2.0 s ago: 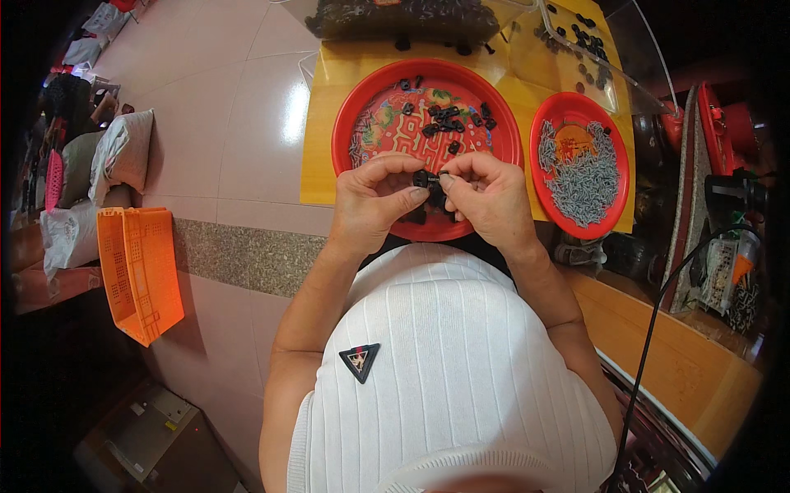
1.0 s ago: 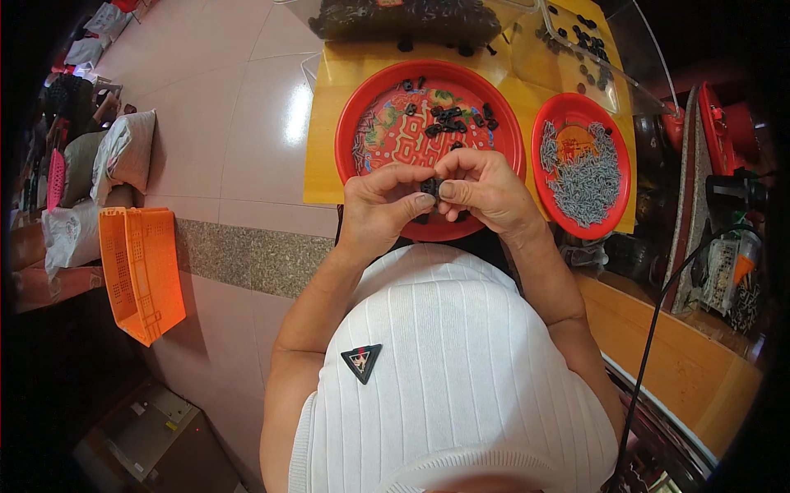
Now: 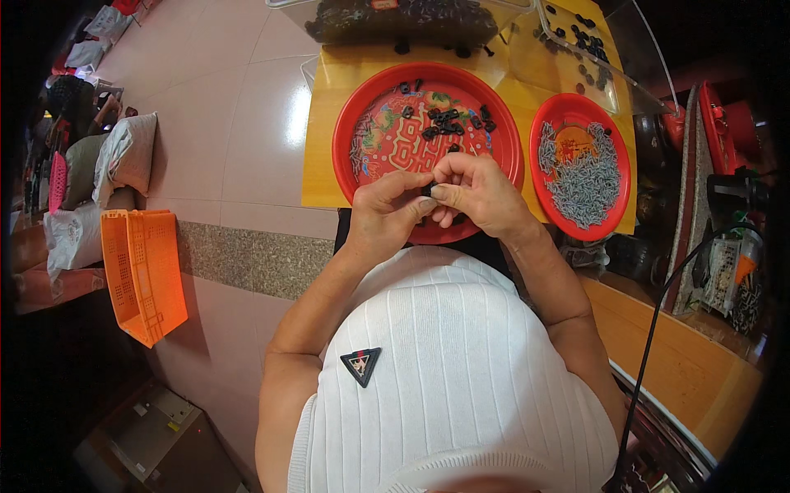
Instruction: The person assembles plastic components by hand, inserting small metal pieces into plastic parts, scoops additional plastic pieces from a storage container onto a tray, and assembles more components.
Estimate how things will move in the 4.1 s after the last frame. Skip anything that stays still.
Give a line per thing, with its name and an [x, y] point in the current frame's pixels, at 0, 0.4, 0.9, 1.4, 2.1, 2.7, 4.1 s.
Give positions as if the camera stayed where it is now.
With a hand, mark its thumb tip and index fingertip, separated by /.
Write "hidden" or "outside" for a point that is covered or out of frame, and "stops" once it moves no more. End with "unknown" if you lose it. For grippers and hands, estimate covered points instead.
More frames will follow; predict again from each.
small black plastic insert: hidden hidden hidden hidden [467, 151] [424, 172] [403, 187]
left hand: [432, 202]/[431, 179] [367, 170]/[360, 151] [357, 156]/[364, 145] [365, 150]/[372, 141] [359, 154]/[372, 141] [380, 167]/[377, 160] [391, 188]/[378, 179]
right hand: [434, 188]/[434, 185] [609, 30]/[608, 25] [463, 153]/[463, 147] [458, 155]/[458, 146] [467, 156]/[465, 148] [425, 176]/[421, 164] [412, 190]/[412, 183]

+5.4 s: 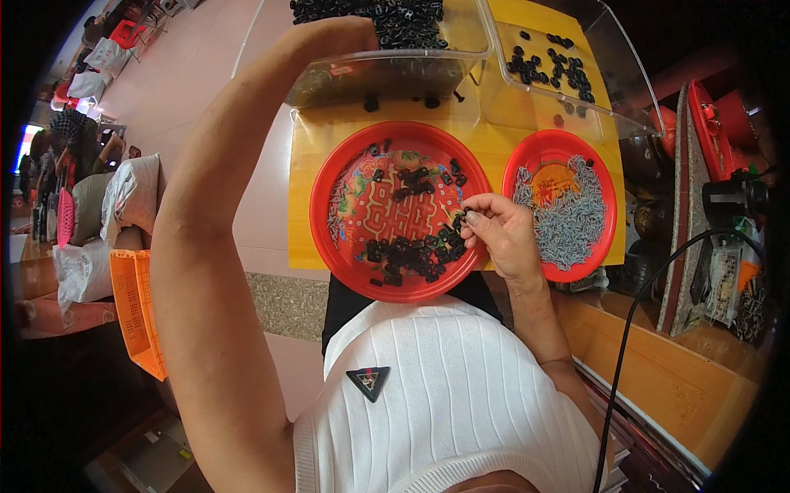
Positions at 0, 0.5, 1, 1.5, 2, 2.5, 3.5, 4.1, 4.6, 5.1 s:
small black plastic insert: [465, 214] [459, 218] [416, 221] [410, 242] [407, 250] [402, 251] [402, 252] [410, 239] [404, 246] [404, 256]
black oval plastic shell: hidden hidden [397, 227] [382, 244] [387, 250] [391, 252] [393, 250] [380, 243] [390, 247] [396, 256]
left hand: [365, 66]/[359, 69] [346, 74]/[360, 63] [386, 227]/[390, 214] [380, 256]/[380, 229] [384, 263]/[385, 237] [390, 264]/[392, 241] [389, 259]/[391, 238] [380, 253]/[378, 231] [388, 258]/[387, 234] [392, 265]/[395, 243]
right hand: [469, 213]/[463, 206] [464, 217]/[456, 209] [427, 220]/[414, 210] [416, 241]/[410, 228] [410, 253]/[407, 247] [405, 255]/[402, 249] [406, 253]/[402, 243] [414, 242]/[411, 236] [407, 249]/[406, 241] [406, 257]/[402, 242]

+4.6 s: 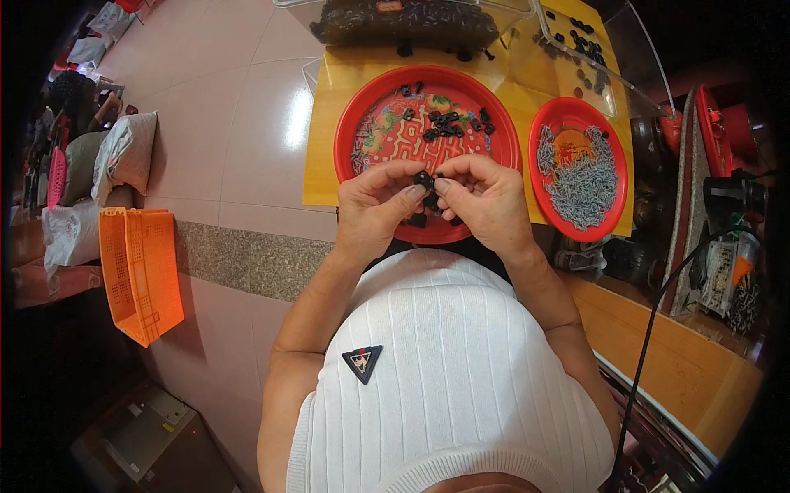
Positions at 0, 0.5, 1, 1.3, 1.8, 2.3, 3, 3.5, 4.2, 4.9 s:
left hand: [420, 189]/[421, 165] [424, 196]/[430, 174] [428, 185]/[430, 155] [320, 168]/[309, 147] [303, 169]/[306, 169] [295, 161]/[304, 168] outside outside/[352, 2] outside/[361, 4] outside
right hand: [441, 182]/[438, 175] [439, 190]/[434, 176] [439, 173]/[436, 165] [590, 60]/[583, 56] [508, 132]/[509, 128] [435, 162]/[436, 160] [453, 16]/outside outside outside/[382, 8] outside

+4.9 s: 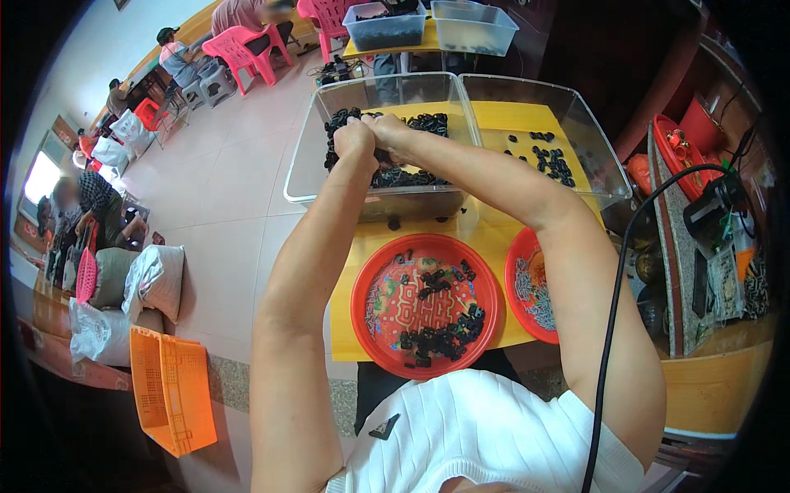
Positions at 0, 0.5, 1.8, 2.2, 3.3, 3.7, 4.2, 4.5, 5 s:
handful of black plastic pieces: [381, 153] [391, 151] [440, 306] [440, 309] [444, 288] stops
left hand: [352, 117]/[361, 130] [354, 109]/[368, 121] [407, 278]/[420, 274] [407, 305]/[415, 299] [408, 371]/[406, 368] [405, 376]/[401, 374] [405, 376]/[401, 374] [397, 372]/[395, 369] [370, 309]/[372, 301]
right hand: [358, 120]/[361, 140] [367, 106]/[368, 130] [424, 263]/[419, 261] [441, 270]/[434, 269] [419, 354]/[401, 318] [427, 360]/[406, 345] [418, 329]/[409, 325] [399, 340]/[399, 336] [415, 339]/[412, 336]

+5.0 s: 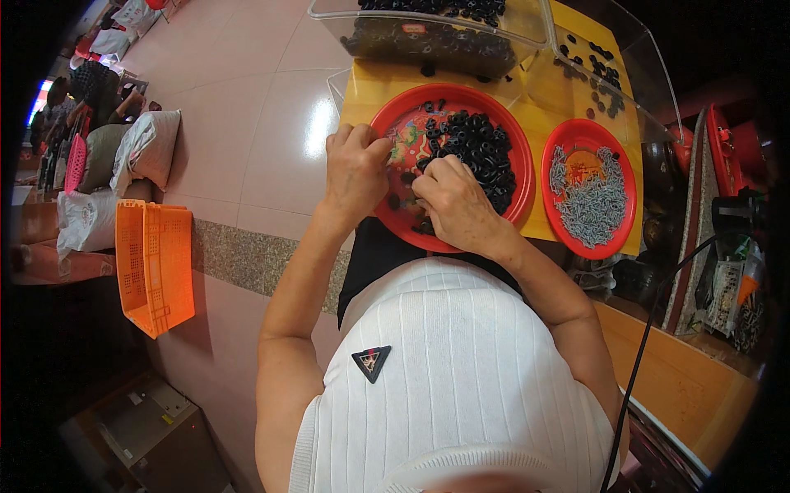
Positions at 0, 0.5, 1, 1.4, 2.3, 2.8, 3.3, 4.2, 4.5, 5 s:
small black plastic insert: hidden hidden hidden [441, 185] [424, 190] [424, 198] [425, 208] [459, 194] [440, 191] [446, 189]
small metal spring: hidden hidden hidden hidden [413, 183] [416, 191] [421, 206] [430, 194] stops
left hand: [383, 156]/[388, 146] [400, 143]/[394, 139] [400, 140]/[397, 134] [395, 141]/[398, 135] [404, 187]/[404, 175] [409, 193]/[404, 176] [418, 203]/[416, 195] [410, 187]/[412, 171] [422, 199]/[422, 188] [416, 195]/[416, 182]
right hand: [430, 200]/[427, 195] [449, 205]/[447, 197] [452, 192]/[450, 185] [446, 186]/[440, 176] [431, 193]/[431, 185] [427, 198]/[432, 192] [431, 207]/[432, 205] [463, 191]/[459, 188] [447, 189]/[443, 185] [450, 189]/[446, 186]

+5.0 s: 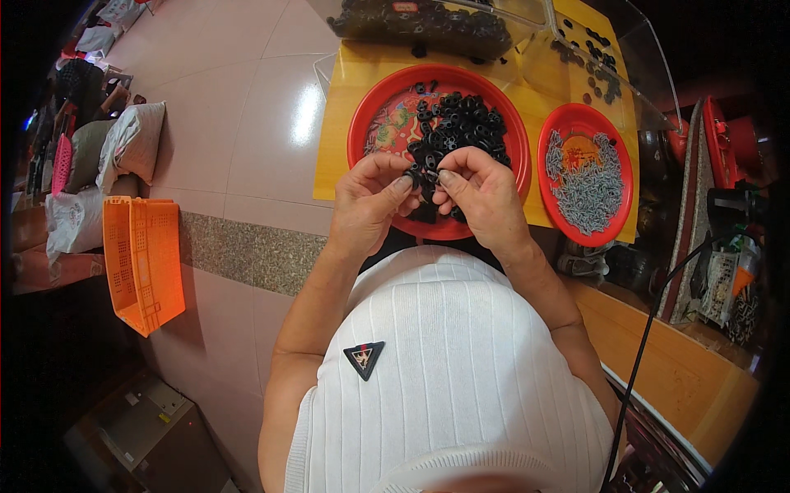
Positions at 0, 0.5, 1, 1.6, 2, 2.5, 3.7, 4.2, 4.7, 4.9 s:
small black plastic insert: [439, 174] [436, 182] [432, 186] [431, 191] hidden hidden hidden hidden hidden hidden
black oval plastic shell: [412, 175] [416, 181] [421, 187] [423, 191] [422, 187] hidden hidden hidden hidden hidden
left hand: [408, 180]/[408, 166] [412, 190]/[415, 163] [422, 199]/[426, 174] [420, 199]/[427, 177] [423, 195]/[431, 173] [403, 196]/[395, 160] [385, 190]/[387, 179] [370, 154]/[375, 145] [379, 155]/[384, 142] [377, 156]/[383, 149]
right hand: [444, 174]/[440, 170] [439, 184]/[438, 178] [433, 189]/[434, 182] [434, 188]/[432, 185] [431, 182]/[430, 181] [457, 137]/[455, 141] [441, 163]/[439, 159] [412, 176]/[412, 166] [418, 168]/[418, 161] [439, 162]/[439, 154]

